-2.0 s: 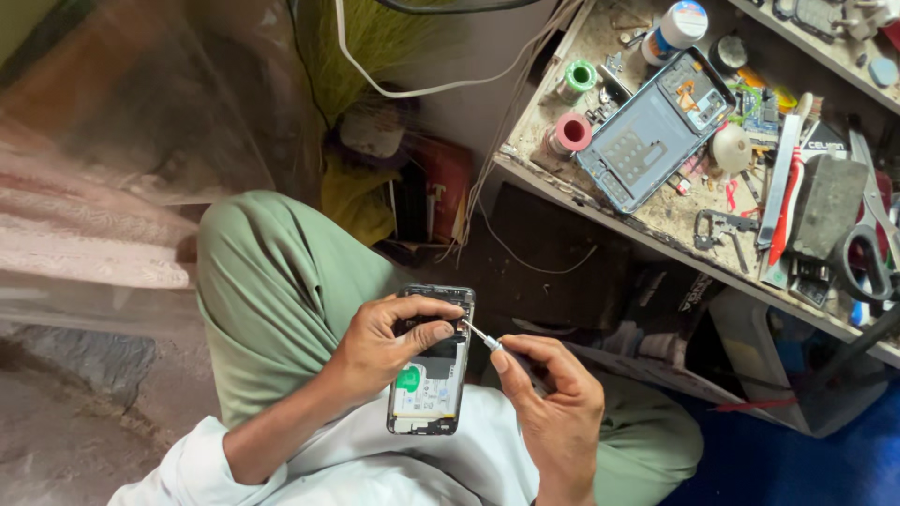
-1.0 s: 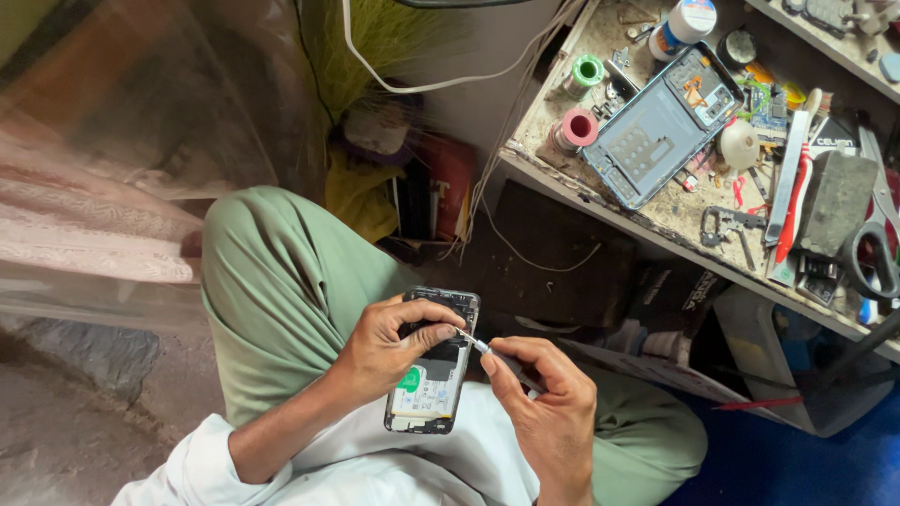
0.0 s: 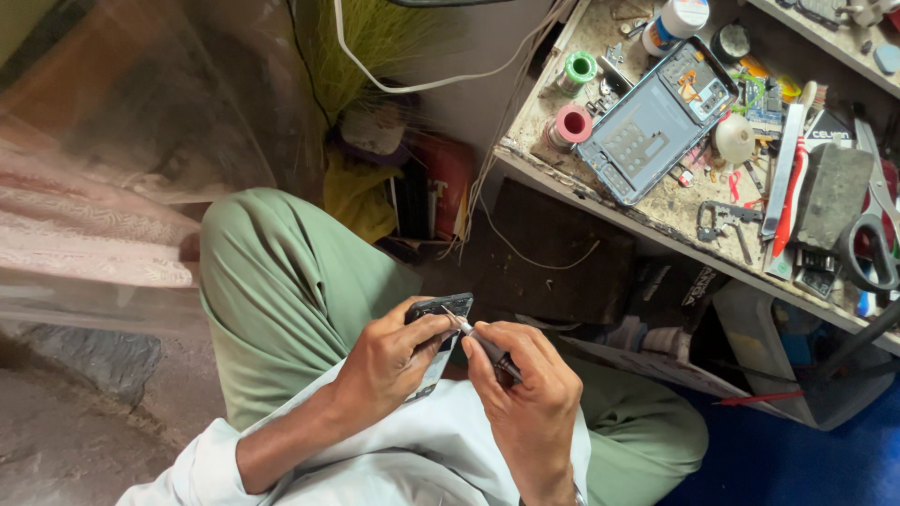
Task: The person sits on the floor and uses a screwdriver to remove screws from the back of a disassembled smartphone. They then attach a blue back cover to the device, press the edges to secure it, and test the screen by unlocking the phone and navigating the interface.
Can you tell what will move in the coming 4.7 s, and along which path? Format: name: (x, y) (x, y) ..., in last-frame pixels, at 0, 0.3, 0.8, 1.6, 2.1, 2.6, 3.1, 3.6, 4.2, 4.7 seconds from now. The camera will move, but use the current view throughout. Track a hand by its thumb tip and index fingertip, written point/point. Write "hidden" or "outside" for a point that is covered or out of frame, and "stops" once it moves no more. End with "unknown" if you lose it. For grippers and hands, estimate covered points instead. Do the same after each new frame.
disassembled smartphone: (433, 344) (438, 336) (439, 305) (409, 303) (416, 300) (416, 297) (424, 293) (430, 303) (406, 333) (412, 310)
silver precision screwdriver: (485, 347) (485, 345) (467, 324) (438, 328) (446, 326) (447, 322) (453, 314) (492, 308) (706, 141) (595, 212)
left hand: (441, 344)/(451, 320) (442, 345)/(455, 321) (431, 332)/(454, 308) (402, 335)/(421, 307) (408, 334)/(428, 306) (404, 331)/(428, 303) (413, 326)/(436, 297) (429, 320)/(448, 293) (420, 308)/(435, 292) (426, 283)/(432, 268)
right hand: (469, 341)/(484, 327) (472, 342)/(485, 330) (472, 324)/(482, 319) (432, 329)/(442, 315) (446, 325)/(455, 304) (447, 321)/(460, 294) (452, 314)/(467, 290) (482, 309)/(499, 298) (688, 134)/(714, 119) (600, 227)/(617, 216)

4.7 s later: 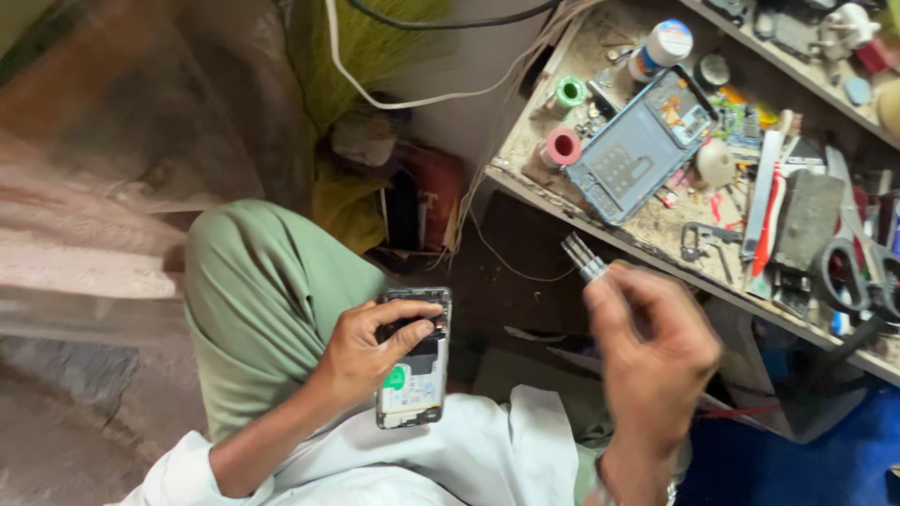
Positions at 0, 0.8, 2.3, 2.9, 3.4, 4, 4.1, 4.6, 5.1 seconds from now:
disassembled smartphone: (413, 358) (432, 384) (430, 338) (421, 335) (424, 335) (430, 336) (434, 337) (439, 387) (438, 372)
silver precision screwdriver: (596, 273) (488, 369) (478, 363) (468, 360) (463, 355) (467, 351) (478, 351) (510, 351) (497, 342)
left hand: (427, 331)/(433, 314) (451, 352)/(456, 346) (426, 366)/(448, 341) (416, 363)/(438, 336) (420, 361)/(442, 336) (424, 367)/(449, 340) (433, 363)/(454, 335) (451, 365)/(445, 320) (452, 339)/(456, 332)
right hand: (602, 288)/(618, 278) (490, 373)/(490, 358) (468, 360)/(481, 346) (456, 355)/(471, 339) (465, 349)/(474, 331) (469, 356)/(480, 335) (483, 358)/(493, 337) (481, 348)/(477, 343) (475, 341)/(474, 337)

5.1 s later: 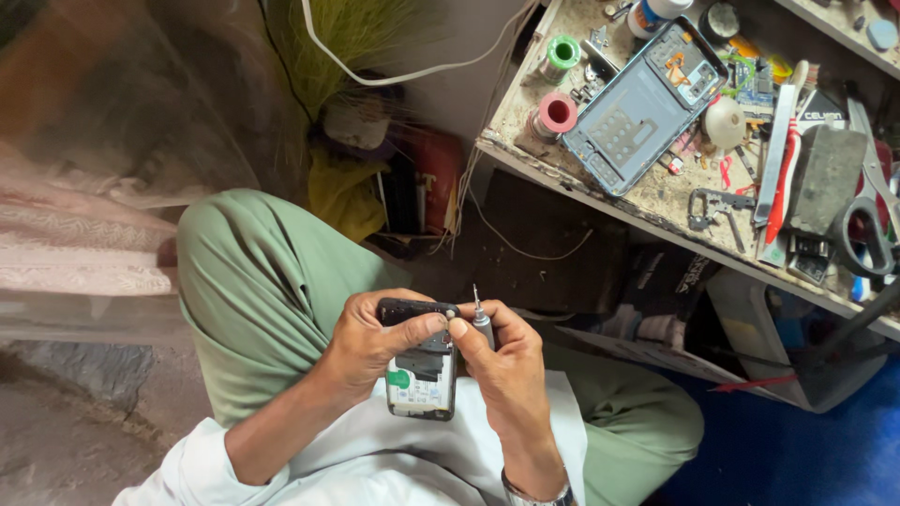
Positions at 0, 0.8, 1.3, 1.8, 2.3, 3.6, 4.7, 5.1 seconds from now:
disassembled smartphone: (420, 360) (418, 361) (414, 383) (404, 396) (418, 385) (415, 396) (422, 361) (426, 392)
silver precision screwdriver: (482, 325) (482, 326) (481, 327) (476, 334) (478, 332) (480, 326) (512, 328) (737, 253)
left hand: (433, 324)/(439, 316) (438, 335)/(441, 325) (426, 321)/(429, 324) (420, 320)/(426, 327) (433, 333)/(435, 333) (427, 315)/(431, 316) (431, 328)/(429, 318) (437, 345)/(437, 335)
right hand: (459, 325)/(459, 320) (456, 328)/(459, 324) (451, 328)/(445, 322) (442, 335)/(438, 325) (452, 333)/(449, 329) (456, 326)/(449, 317) (490, 328)/(483, 315) (738, 255)/(785, 212)

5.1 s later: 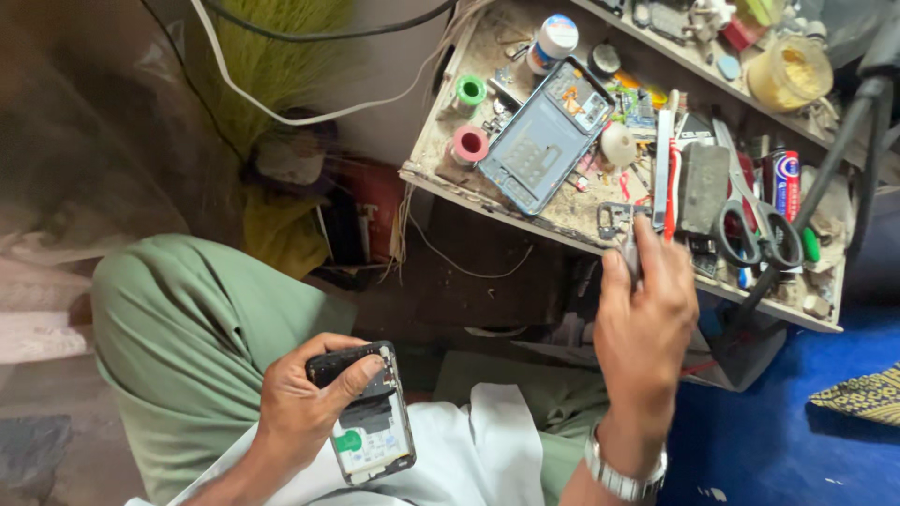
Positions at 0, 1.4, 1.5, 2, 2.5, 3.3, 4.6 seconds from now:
disassembled smartphone: (364, 413) (481, 371) (468, 376) (435, 349) (409, 348) (409, 337) (401, 345)
silver precision screwdriver: (630, 253) (598, 207) stops
left hand: (371, 366)/(371, 357) (440, 326)/(450, 285) (438, 318)/(449, 287) (422, 363)/(424, 277) (414, 371)/(423, 295) (425, 378)/(385, 278) (425, 389)/(386, 278)
right hand: (612, 254)/(641, 215) (474, 362)/(443, 350) (464, 362)/(425, 356) (455, 352)/(414, 342) (430, 362)/(421, 349) (442, 354)/(427, 342) (433, 358)/(420, 347)

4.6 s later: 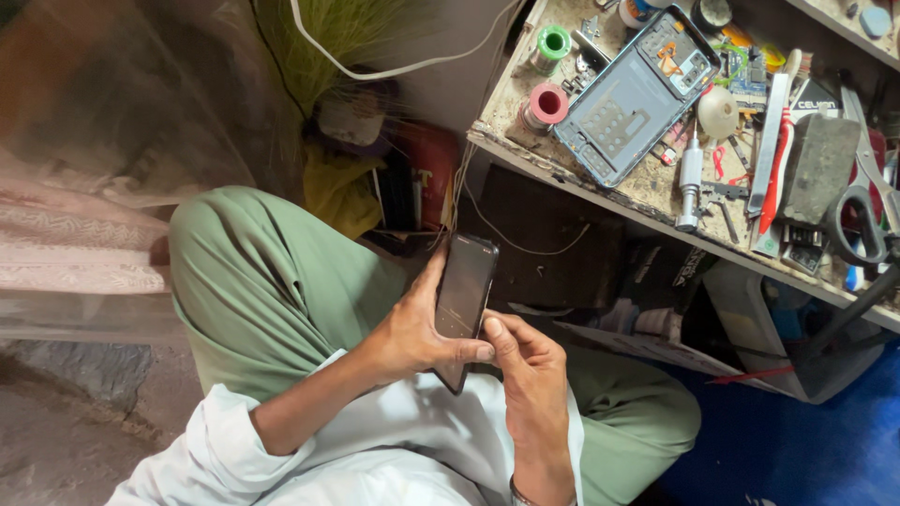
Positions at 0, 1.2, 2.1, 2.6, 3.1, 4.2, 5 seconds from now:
disassembled smartphone: (463, 309) (467, 311) (434, 325) (442, 325) (437, 318) (433, 322) (449, 333)
silver precision screwdriver: (690, 180) (690, 180) (690, 180) (699, 160) (744, 170) (730, 203) (712, 148)
long flat metal tweezers: (768, 145) (768, 145) (768, 145) (768, 145) (768, 145) (768, 145) (808, 122)
left hand: (487, 357)/(451, 237) (486, 372)/(448, 239) (436, 325)/(497, 303) (442, 310)/(485, 286) (438, 280)/(482, 284) (435, 281)/(481, 288) (450, 300)/(486, 298)
right hand: (494, 327)/(481, 314) (493, 337)/(482, 335) (686, 271)/(675, 263) (713, 165)/(751, 138) (759, 172)/(767, 164) (746, 202)/(749, 195) (799, 160)/(817, 156)

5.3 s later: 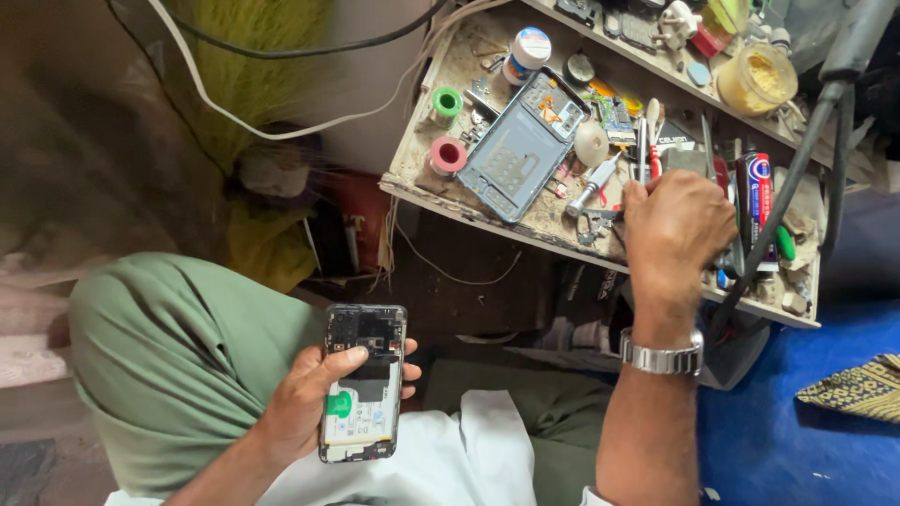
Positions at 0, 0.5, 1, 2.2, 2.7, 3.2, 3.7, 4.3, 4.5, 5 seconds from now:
disassembled smartphone: (363, 382) (355, 382) (361, 369) (359, 370) (358, 374) (357, 377) (355, 380) (357, 388) (350, 392) (346, 392)
long flat metal tweezers: (643, 155) (647, 203) (460, 332) (427, 355) (407, 370) (389, 382) (379, 386) (387, 397) (376, 408) (389, 411)
left hand: (359, 351)/(398, 342) (342, 339)/(378, 311) (346, 322)/(380, 296) (346, 329)/(376, 303) (347, 338)/(371, 307) (350, 343)/(374, 319) (350, 348)/(373, 320) (354, 352)/(373, 334) (358, 346)/(360, 348) (353, 341)/(358, 342)
right hand: (630, 185)/(655, 196) (629, 219)/(643, 189) (466, 328)/(463, 326) (407, 332)/(409, 320) (387, 341)/(392, 324) (380, 353)/(383, 333) (371, 354)/(375, 337) (372, 361)/(377, 346) (362, 373)/(369, 356) (379, 376)/(386, 360)

